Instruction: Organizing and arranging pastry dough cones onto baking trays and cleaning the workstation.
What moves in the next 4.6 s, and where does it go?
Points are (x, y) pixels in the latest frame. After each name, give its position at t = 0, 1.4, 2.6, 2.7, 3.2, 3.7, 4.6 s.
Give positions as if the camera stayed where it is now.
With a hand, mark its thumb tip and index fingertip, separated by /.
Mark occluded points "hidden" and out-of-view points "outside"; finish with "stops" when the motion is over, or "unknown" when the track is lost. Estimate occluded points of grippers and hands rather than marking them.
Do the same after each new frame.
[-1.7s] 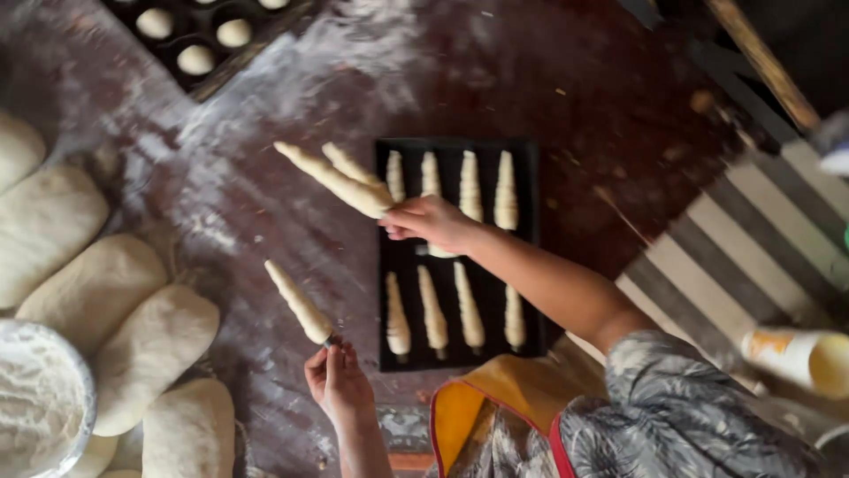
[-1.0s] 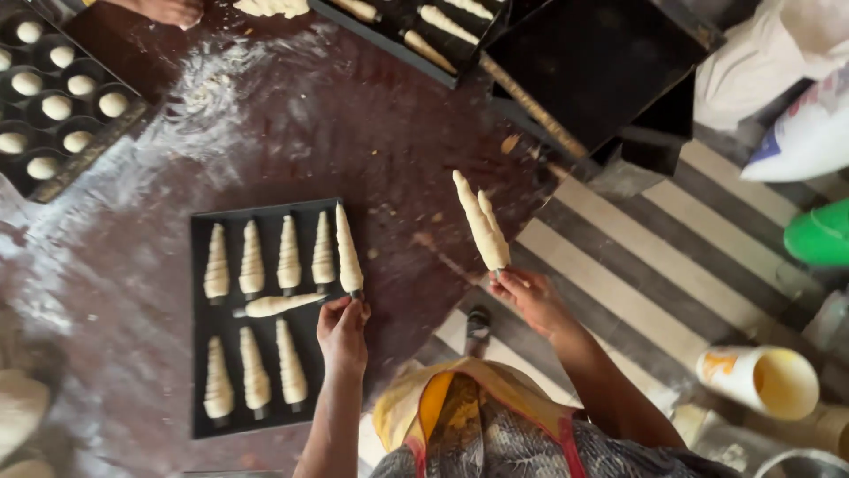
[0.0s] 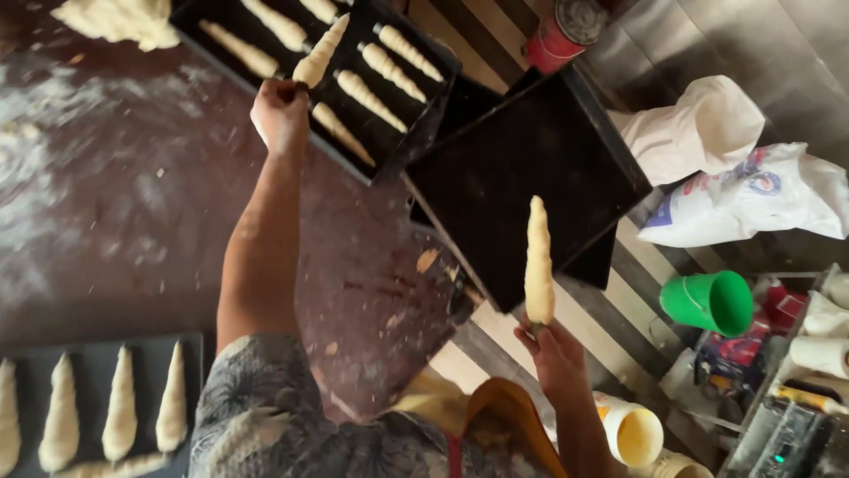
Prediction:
single spiral dough cone: (321, 54) (349, 88) stops
pair of spiral dough cones: (539, 263) (514, 114) (507, 5) (499, 7) (481, 1) outside outside
left hand: (303, 90)/(293, 89) (379, 278)/(371, 268) (369, 276)/(356, 264) (368, 276)/(355, 265) (375, 274)/(361, 265) (379, 272)/(364, 264) (384, 276)/(366, 267)
right hand: (544, 333)/(531, 318) (524, 173)/(514, 172) (510, 44)/(509, 51) (505, 47)/(504, 52) (497, 36)/(498, 40) (512, 5)/(510, 10) outside

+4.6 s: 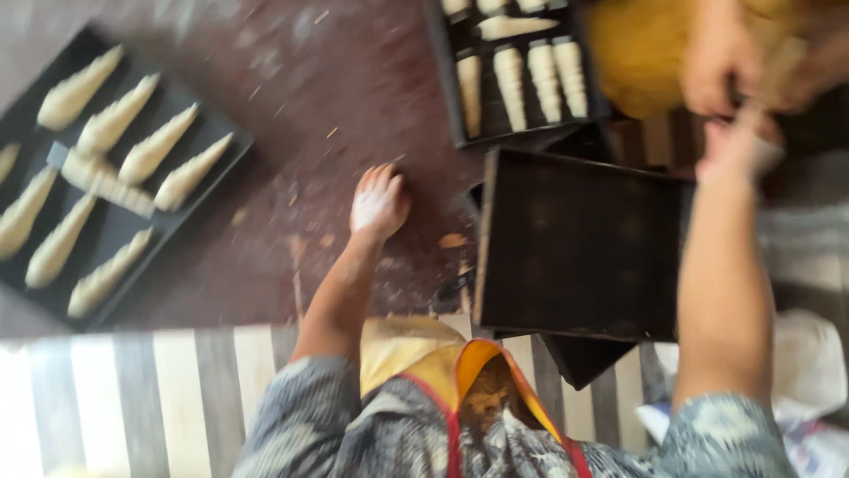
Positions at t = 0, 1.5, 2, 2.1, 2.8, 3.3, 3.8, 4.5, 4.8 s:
black baking tray with dough cones: (103, 179) (103, 179) (103, 179) (103, 179) (103, 179) (103, 179) (200, 189) (272, 175) (413, 125)
left hand: (403, 195)/(398, 175) (429, 67)/(426, 48) (429, 69)/(426, 51) (430, 68)/(426, 50) (429, 82)/(425, 62) (422, 159)/(421, 142) (144, 303)/(115, 314) (235, 287)/(222, 257) (340, 196)/(340, 171)
right hand: (757, 96)/(752, 101) outside unknown

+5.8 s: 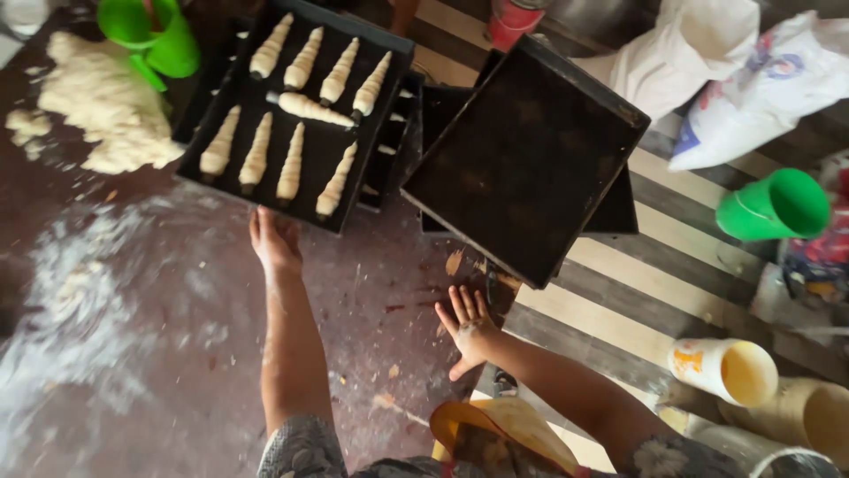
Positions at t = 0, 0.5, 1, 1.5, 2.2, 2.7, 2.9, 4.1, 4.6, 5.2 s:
black baking tray with dough cones: (297, 113) (214, 261) stops
left hand: (265, 207)/(262, 203) (399, 473)/(380, 459) outside outside outside outside outside outside outside outside
right hand: (452, 379)/(440, 301) (446, 391)/(428, 316) (463, 392)/(451, 340) (454, 402)/(441, 346) (459, 441)/(439, 372) (435, 455)/(415, 383) (433, 462)/(408, 394) (438, 389)/(435, 311) (432, 383)/(420, 310) (432, 384)/(419, 309)

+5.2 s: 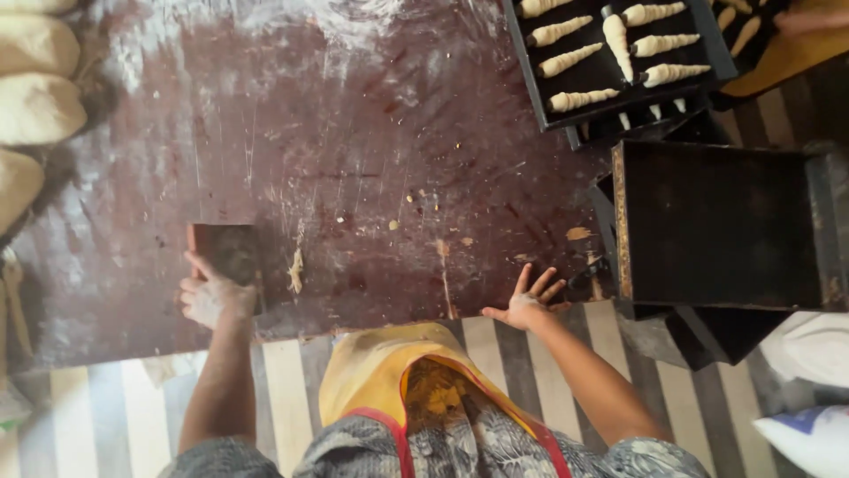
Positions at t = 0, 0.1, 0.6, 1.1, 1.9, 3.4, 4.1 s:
metal dough scraper with wooden handle: (225, 262) (222, 249) (427, 222) (99, 290) (303, 141) (149, 141) (187, 110)
left hand: (256, 276)/(173, 257) (272, 275)/(195, 245) (417, 249)/(397, 197) (159, 300)/(38, 293) (317, 181)/(273, 106) (182, 163)/(81, 112) (222, 154)/(139, 94)
right hand: (480, 310)/(528, 261) (480, 309)/(528, 259) (477, 313)/(523, 260) (477, 312)/(527, 260) (498, 328)/(549, 276) (480, 311)/(534, 256) (481, 318)/(535, 262)

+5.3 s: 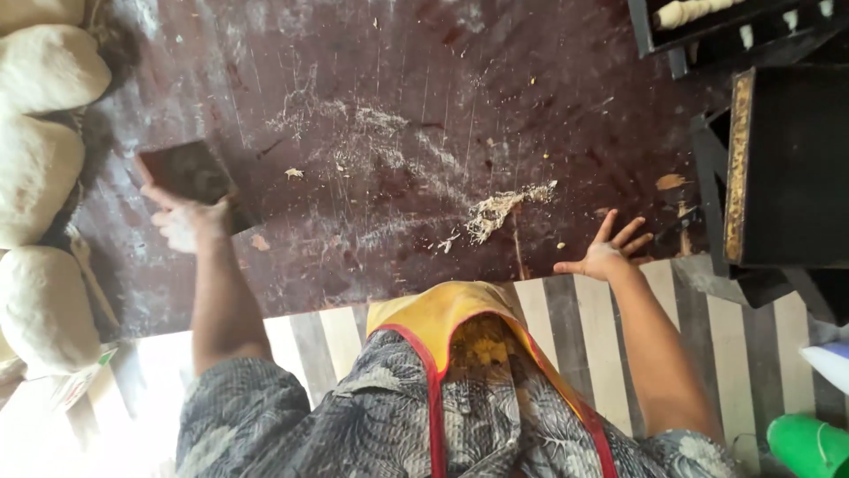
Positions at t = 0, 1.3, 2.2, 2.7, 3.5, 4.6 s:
metal dough scraper with wooden handle: (194, 183) (252, 24) (374, 123) (300, 135) (298, 256) (514, 53)
left hand: (238, 200)/(147, 181) (280, 59)/(200, 10) (359, 125)/(353, 143) (304, 145)/(259, 139) (307, 261)/(261, 235) (483, 69)/(489, 60)
right hand: (554, 269)/(616, 206) (552, 268)/(620, 208) (551, 258)/(614, 196) (550, 256)/(614, 195) (533, 251)/(594, 201) (597, 351)/(603, 347)

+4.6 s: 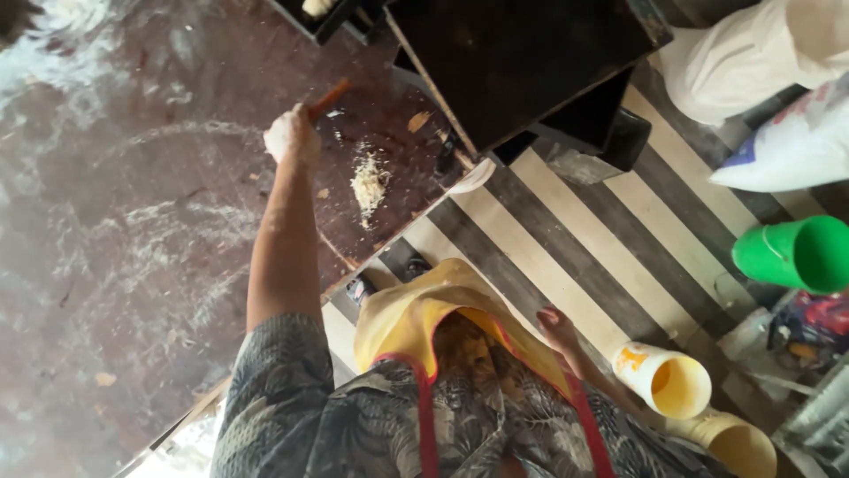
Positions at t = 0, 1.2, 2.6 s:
metal dough scraper with wooden handle: (322, 101) (351, 319) (419, 247)
left hand: (303, 125)/(306, 115) (355, 327)/(349, 327) (429, 275)/(417, 263)
right hand: (539, 307)/(543, 301) (448, 268)/(456, 218) (545, 305)/(537, 298)

